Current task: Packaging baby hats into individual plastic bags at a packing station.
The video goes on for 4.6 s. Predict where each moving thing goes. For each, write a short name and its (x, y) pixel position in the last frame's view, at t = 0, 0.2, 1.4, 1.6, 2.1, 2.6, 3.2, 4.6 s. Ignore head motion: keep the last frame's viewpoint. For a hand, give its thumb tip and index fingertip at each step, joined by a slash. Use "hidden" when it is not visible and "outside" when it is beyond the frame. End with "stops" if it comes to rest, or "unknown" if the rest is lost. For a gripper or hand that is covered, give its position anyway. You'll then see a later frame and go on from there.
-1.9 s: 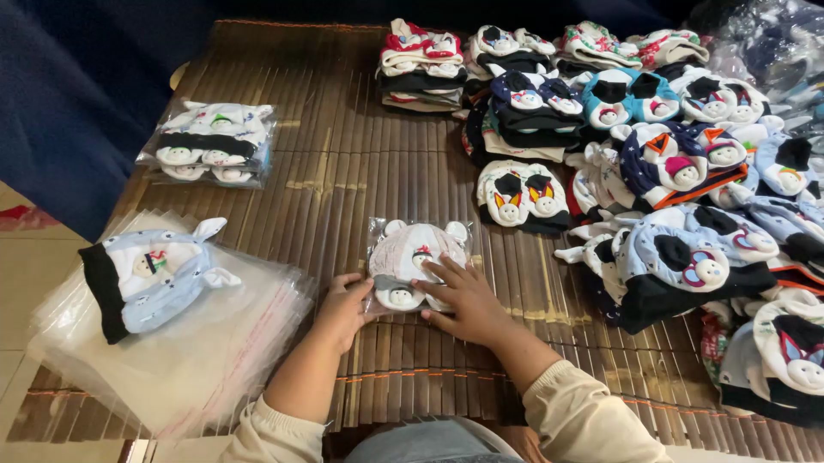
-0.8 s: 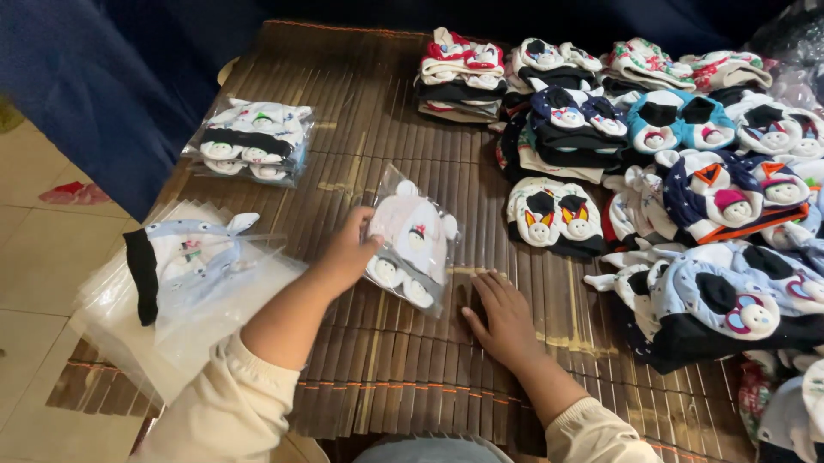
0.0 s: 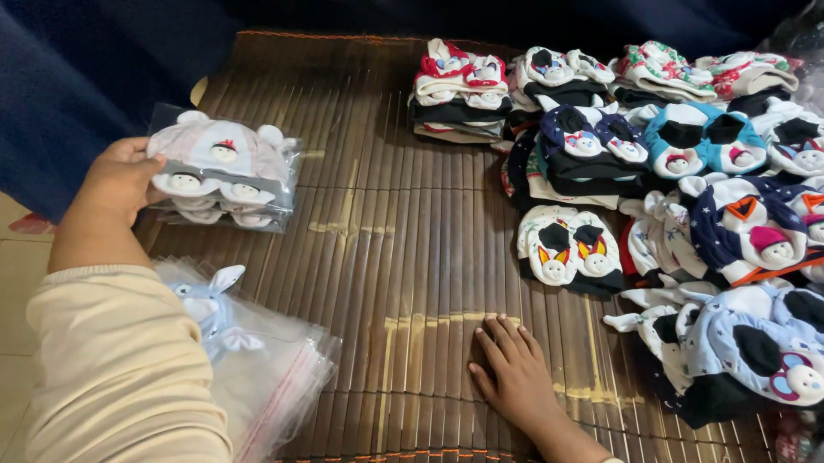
white baby hat with orange-eared bunny: (569, 247) (569, 247) (569, 247) (569, 247) (569, 247) (569, 247) (523, 267) (456, 317)
white bootie with orange-eared bunny: (552, 252) (552, 252) (552, 252) (552, 252) (552, 252) (552, 252) (512, 273) (392, 309)
white bootie with orange-eared bunny: (594, 248) (594, 248) (594, 248) (594, 248) (594, 248) (594, 248) (550, 272) (541, 295)
left hand: (160, 159)/(155, 144) (153, 168)/(141, 149) (269, 184)/(247, 153) (268, 190)/(247, 160) (329, 182)/(310, 141) (532, 267)/(513, 257) (486, 276)/(475, 258) (369, 294)/(359, 272)
right hand: (473, 366)/(482, 329) (472, 364)/(482, 327) (475, 368)/(484, 330) (478, 371)/(485, 333) (505, 348)/(507, 323) (600, 261)/(619, 250) (548, 289)/(565, 277) (559, 300)/(555, 286)

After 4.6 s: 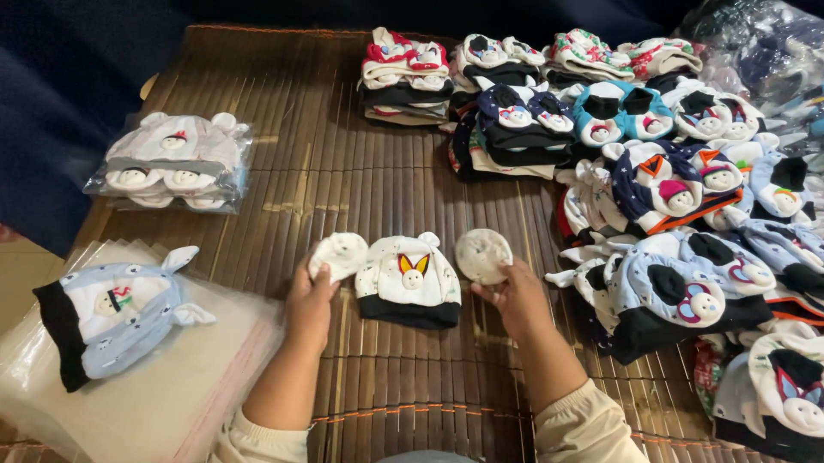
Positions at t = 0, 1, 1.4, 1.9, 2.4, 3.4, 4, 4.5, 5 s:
white baby hat with orange-eared bunny: (409, 282) (413, 271) (417, 267) (418, 177) (415, 261) (422, 285) (426, 288) (427, 286) (421, 298)
left hand: (326, 263)/(317, 245) (391, 300)/(400, 280) (381, 275)/(383, 276) (367, 172)/(374, 166) (390, 288)/(398, 271) (411, 303)/(406, 266) (458, 274)/(438, 247) (444, 275)/(436, 239) (385, 301)/(364, 296)
right hand: (504, 263)/(501, 253) (451, 298)/(441, 294) (460, 290)/(446, 276) (489, 199)/(461, 167) (445, 297)/(427, 269) (426, 347)/(415, 310) (415, 358)/(403, 333) (410, 360)/(405, 328) (457, 297)/(465, 293)

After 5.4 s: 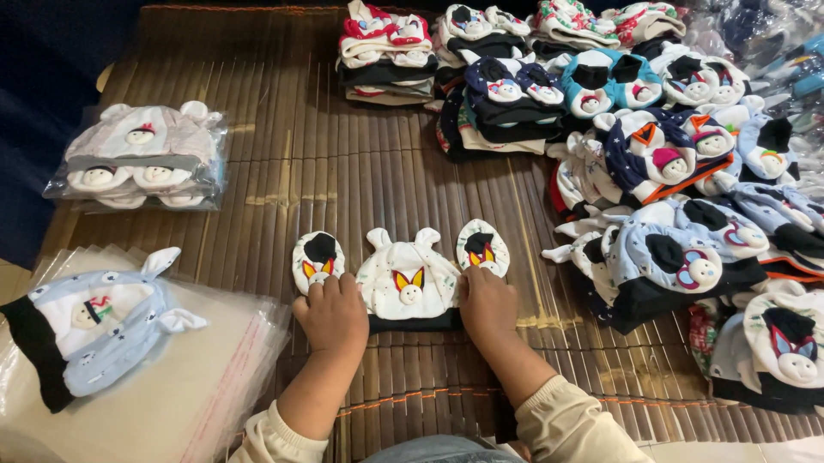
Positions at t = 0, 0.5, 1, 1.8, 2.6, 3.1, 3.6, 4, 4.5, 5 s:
white baby hat with orange-eared bunny: (408, 284) (406, 282) (407, 280) (403, 278) (409, 270) (404, 268) (408, 267) (406, 269) (407, 271) (418, 272)
white bootie with orange-eared bunny: (483, 250) (483, 250) (483, 250) (479, 247) (410, 315) (433, 310) (435, 313) stops
left hand: (357, 288)/(348, 286) (356, 321)/(345, 305) (364, 324)/(367, 310) (404, 299)/(414, 285) (395, 290)/(412, 259) (403, 285)/(415, 259) (402, 310)/(410, 280) (384, 303)/(400, 280) (378, 314)/(384, 300) (378, 323)/(377, 305)
right hand: (461, 280)/(468, 280) (457, 307)/(465, 299) (460, 322)/(455, 299) (483, 281)/(471, 251) (418, 352)/(408, 329) (430, 336)/(427, 303) (445, 331)/(445, 309) (456, 303)/(453, 290) (461, 303)/(463, 300) (327, 304)/(325, 267)

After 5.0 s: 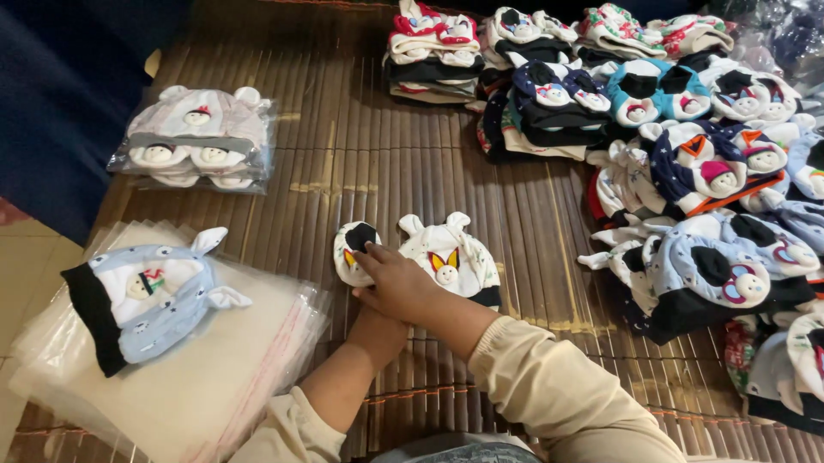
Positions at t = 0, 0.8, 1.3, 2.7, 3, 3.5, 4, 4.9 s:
white baby hat with orange-eared bunny: (448, 266) (427, 263) (444, 258) (433, 259) stops
white bootie with orange-eared bunny: (355, 252) (457, 256) (436, 294) (403, 303) (405, 304) (408, 306) (417, 309) (435, 308)
white bootie with orange-eared bunny: (475, 309) (475, 309) (475, 309) (475, 309) (475, 309) (475, 309) (455, 312) (473, 314)
left hand: (405, 314)/(405, 296) (406, 302)/(408, 299) (410, 279)/(409, 272) (395, 289)/(401, 280) (388, 292)/(390, 283) (393, 296)/(400, 284) (395, 291)/(395, 297) (422, 297)/(429, 302)
right hand: (358, 291)/(358, 254) (474, 259)/(474, 242) (440, 335)/(431, 311) (407, 317)/(415, 308) (407, 308)/(415, 305) (422, 316)/(411, 301) (453, 316)/(444, 304) (482, 301)/(481, 295)

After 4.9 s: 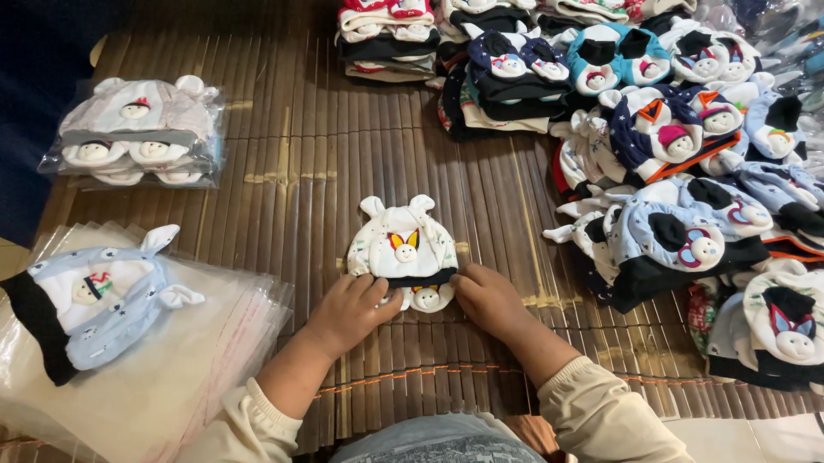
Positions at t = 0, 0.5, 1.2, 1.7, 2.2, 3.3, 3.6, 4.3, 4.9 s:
white baby hat with orange-eared bunny: (403, 244) (401, 247) (402, 249) (402, 253) (393, 259) (411, 242) stops
clear plastic bag: hidden hidden hidden hidden hidden (171, 365) (175, 366) (286, 304) (302, 291)
left hand: (389, 288)/(397, 292) (376, 284)/(375, 291) (400, 252)/(397, 219) (399, 266)/(381, 227) (267, 308)/(222, 269) (193, 399)/(189, 373) (172, 376)/(207, 322) (266, 316)/(213, 286) (360, 287)/(327, 258)
right hand: (453, 288)/(452, 282) (447, 297)/(438, 286) (413, 251)/(409, 228) (410, 265)/(415, 228) (431, 263)/(435, 238) (242, 330)/(224, 283) (263, 315)/(246, 317) (368, 287)/(368, 251) (436, 254)/(469, 243)

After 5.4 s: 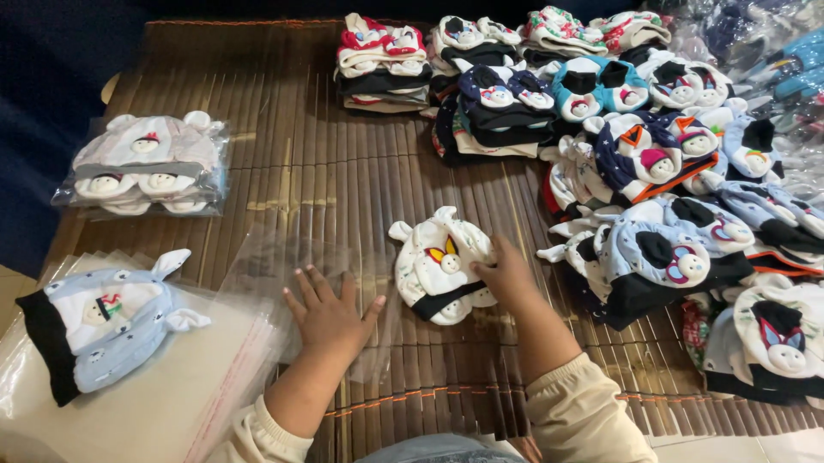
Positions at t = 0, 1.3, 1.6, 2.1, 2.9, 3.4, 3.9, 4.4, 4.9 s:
white baby hat with orange-eared bunny: (440, 264) (450, 250) (452, 250) (452, 254) (472, 258) (435, 327) (437, 311) (431, 304) (436, 288)
clear plastic bag: (313, 298) (322, 289) (322, 289) (324, 286) (325, 259) (322, 257) (322, 255) (352, 243) (345, 238)
left hand: (379, 300)/(345, 276) (440, 294)/(445, 286) (448, 292)/(447, 286) (398, 341)/(384, 325) (382, 312)/(388, 304) (374, 307)/(370, 281) (381, 304)/(380, 296) (391, 302)/(396, 289) (382, 306)/(389, 279)
right hand: (470, 268)/(486, 246) (455, 310)/(448, 291) (460, 298)/(452, 285) (461, 304)/(459, 287) (502, 296)/(503, 276) (483, 349)/(470, 331) (476, 337)/(466, 317) (467, 334)/(461, 313) (467, 325)/(472, 304)

